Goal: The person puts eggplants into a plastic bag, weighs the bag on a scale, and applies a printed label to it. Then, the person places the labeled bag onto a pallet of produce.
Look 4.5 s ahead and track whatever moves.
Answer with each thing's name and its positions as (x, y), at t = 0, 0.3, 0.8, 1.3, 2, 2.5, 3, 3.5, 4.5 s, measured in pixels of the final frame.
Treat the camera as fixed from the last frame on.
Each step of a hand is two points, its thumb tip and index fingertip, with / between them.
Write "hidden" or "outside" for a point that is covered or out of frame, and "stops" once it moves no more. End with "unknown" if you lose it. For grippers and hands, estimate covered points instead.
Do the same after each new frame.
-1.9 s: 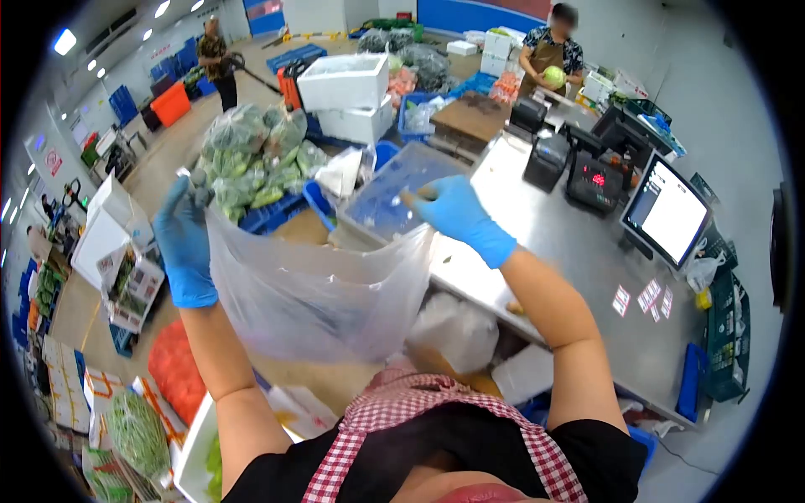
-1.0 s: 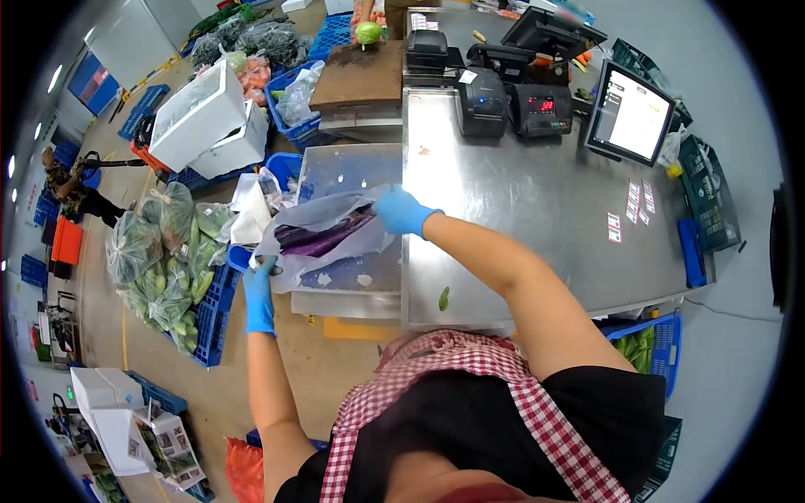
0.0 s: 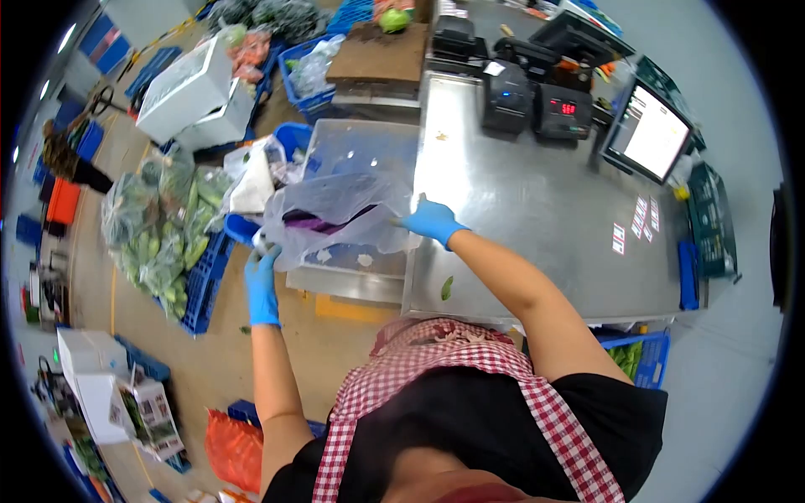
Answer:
small plastic bag of eggplants: (330, 220) (338, 216) (336, 196) (327, 197) (321, 194) (326, 194) (326, 203) stops
long purple eggplant: hidden hidden (328, 180) (321, 179) (342, 202) (377, 196) (367, 210) (409, 229) (525, 227)
left hand: (277, 248)/(274, 242) (277, 239)/(278, 230) (259, 202)/(263, 174) (244, 186)/(240, 159) (278, 196)/(272, 167) (271, 190)/(261, 166) (363, 222)/(339, 201) (447, 266)/(425, 245) (317, 239)/(264, 243)
right hand: (397, 226)/(418, 200) (409, 209)/(406, 212) (395, 150)/(380, 149) (385, 145)/(380, 142) (350, 181)/(354, 176) (384, 168)/(374, 184) (417, 255)/(412, 237) (481, 289)/(475, 255) (443, 244)/(464, 192)

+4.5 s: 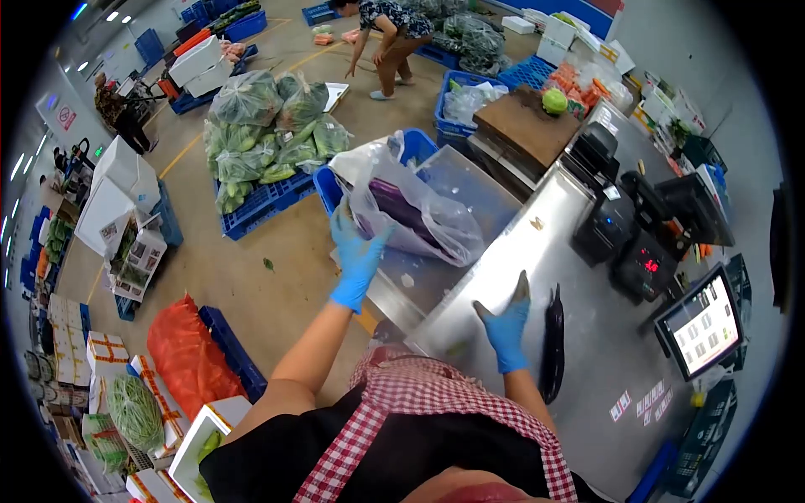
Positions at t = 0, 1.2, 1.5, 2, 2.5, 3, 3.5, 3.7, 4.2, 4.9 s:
small plastic bag of eggplants: (415, 214) (402, 203) (408, 213) (395, 216) (392, 195) (404, 212) (405, 224) (408, 234) (403, 222) (407, 225)
left hand: (390, 226)/(347, 199) (338, 134)/(353, 135) (355, 134)/(371, 127) (344, 129)/(359, 119) (416, 184)/(424, 177) (417, 181)/(424, 186) (393, 220)/(405, 219) (380, 203)/(390, 207) (409, 218)/(414, 217) (375, 211)/(378, 218)
right hand: (481, 304)/(525, 274) (444, 198)/(441, 198) (441, 254)/(435, 253) (448, 282)/(447, 288) (425, 178)/(424, 172) (442, 184)/(444, 183) (468, 203)/(464, 199) (468, 244)/(465, 238) (433, 209)/(431, 209) (468, 248)/(474, 236)

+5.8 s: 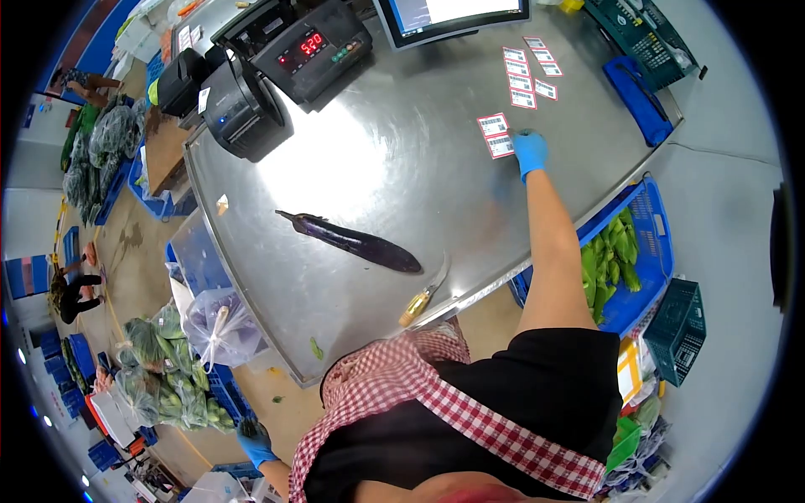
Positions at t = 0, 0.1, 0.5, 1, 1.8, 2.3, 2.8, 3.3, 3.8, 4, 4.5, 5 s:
small plastic bag of eggplants: (223, 327) (223, 327) (223, 327) (223, 327) (223, 327) (223, 327) (223, 327) (223, 327) (223, 327) (223, 329) (227, 310) (202, 368)
red-bordered label sheet: (493, 127) (494, 128) (366, 172) (226, 363) (169, 391) (169, 371) (192, 342) (164, 370) (263, 338) (263, 338) hidden hidden
printed barcode sticker: (501, 146) (498, 146) (378, 198) (251, 379) (192, 398) (202, 354) (209, 331) (198, 337) (198, 343) (198, 345) (202, 322) (193, 387)
left hand: (240, 423)/(244, 417) (239, 424)/(243, 417) (252, 365)/(247, 348) (238, 387)/(236, 366) (186, 400)/(179, 395) (180, 401)/(173, 402) (205, 340)/(208, 338) (199, 338)/(193, 335) (255, 407)/(259, 406) (297, 433)/(304, 434) (326, 451)/(331, 448) (282, 488)/(283, 485)
right hand: (515, 136)/(521, 137) (509, 138)/(518, 140) (393, 183)/(396, 186) (229, 359)/(232, 349) (176, 383)/(178, 380) (175, 363)/(178, 360) (200, 337)/(203, 328) (171, 366)/(175, 359) (256, 308)/(257, 286) (217, 363)/(193, 335) (210, 337)/(213, 329) (170, 400)/(168, 394)

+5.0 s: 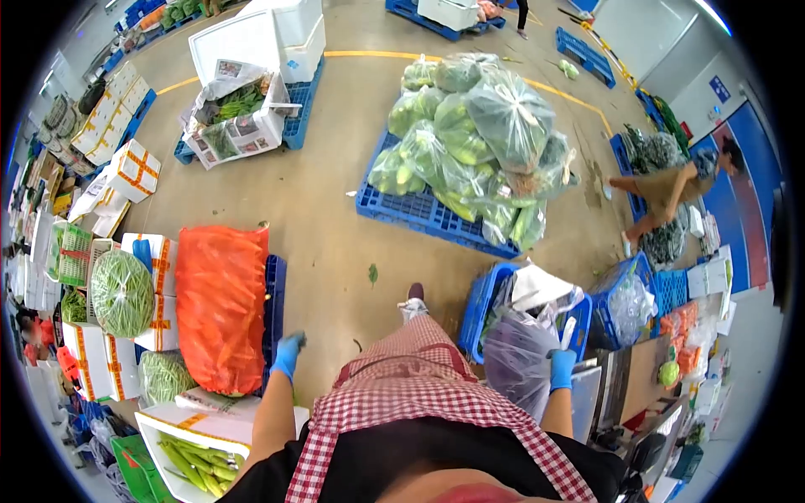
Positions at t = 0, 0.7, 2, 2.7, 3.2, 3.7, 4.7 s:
small plastic bag of eggplants: (518, 362) (434, 186) (398, 107) (443, 69) (441, 67) (441, 67) hidden
printed barcode sticker: (501, 295) (418, 148) (393, 68) (453, 42) (450, 34) hidden hidden
left hand: (302, 335)/(305, 340) (316, 235)/(316, 239) (275, 102)/(276, 106) (327, 25)/(326, 29) (328, 23)/(328, 26) (374, 35)/(373, 38) (403, 208)/(402, 206)
right hand: (549, 353)/(554, 354) (447, 154)/(451, 158) (400, 69)/(400, 73) (436, 50)/(438, 55) (395, 56)/(396, 60) (350, 80)/(350, 84) (250, 214)/(246, 215)

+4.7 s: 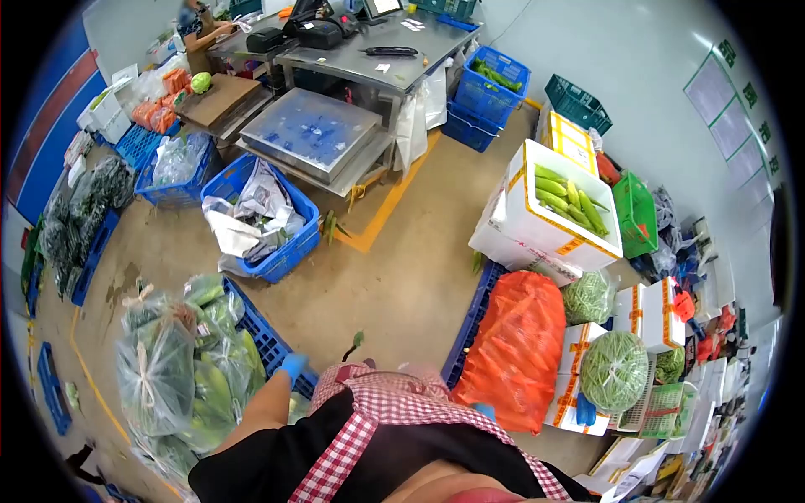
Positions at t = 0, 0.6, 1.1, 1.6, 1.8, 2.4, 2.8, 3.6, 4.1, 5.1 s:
empty clear plastic bag: hidden hidden hidden hidden hidden (450, 71) (475, 44) (578, 89) (618, 137) (663, 206)
left hand: (308, 357)/(308, 361) (358, 274)/(361, 278) (389, 151)/(390, 157) (394, 153)/(397, 155) (432, 142)/(436, 143) (445, 61)/(443, 66) (483, 55)/(485, 50) (578, 99)/(581, 102) (613, 132)/(617, 136) (646, 199)/(648, 199)
right hand: (464, 408)/(468, 409) (497, 214)/(495, 217) (477, 111)/(474, 116) (454, 79)/(454, 81) (443, 74)/(443, 74) (452, 73)/(454, 76) (489, 56)/(492, 59) (588, 111)/(593, 121) (619, 149)/(617, 150) (684, 216)/(683, 215)

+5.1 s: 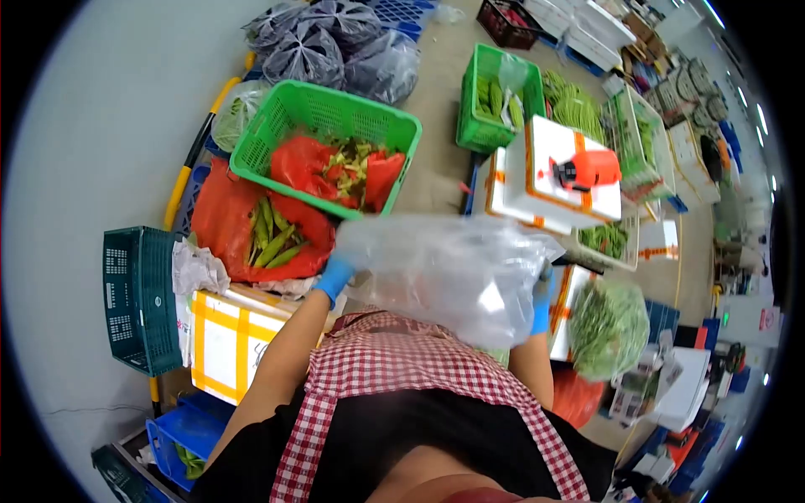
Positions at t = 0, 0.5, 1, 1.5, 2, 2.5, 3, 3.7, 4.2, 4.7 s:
empty clear plastic bag: (447, 274) (474, 160) (453, 36) (433, 59) (444, 71) (433, 78) (427, 79) (428, 76) (430, 78) (436, 78)
large clear sack of eggplants: (381, 69) (381, 69) (381, 69) (381, 69) (381, 69) (377, 71) (370, 65) (381, 85) (384, 95) (384, 95)
long purple eggplant: hidden hidden hidden hidden hidden hidden hidden hidden (383, 44) (419, 23)
left hand: (370, 256)/(365, 238) (378, 147)/(389, 150) (378, 22)/(383, 26) (417, 68)/(419, 70) (440, 89)/(439, 94) (436, 87)/(436, 95) (433, 86)/(434, 96) (431, 85)/(434, 93) (433, 86)/(435, 94) (435, 91)/(436, 95)
right hand: (543, 262)/(529, 245) (557, 150)/(547, 143) (529, 42)/(522, 41) (491, 68)/(492, 70) (408, 40)/(403, 39) (372, 62)/(369, 66) (361, 51)/(358, 54) (363, 61)/(357, 59) (374, 42)/(374, 42) (421, 8)/(421, 9)

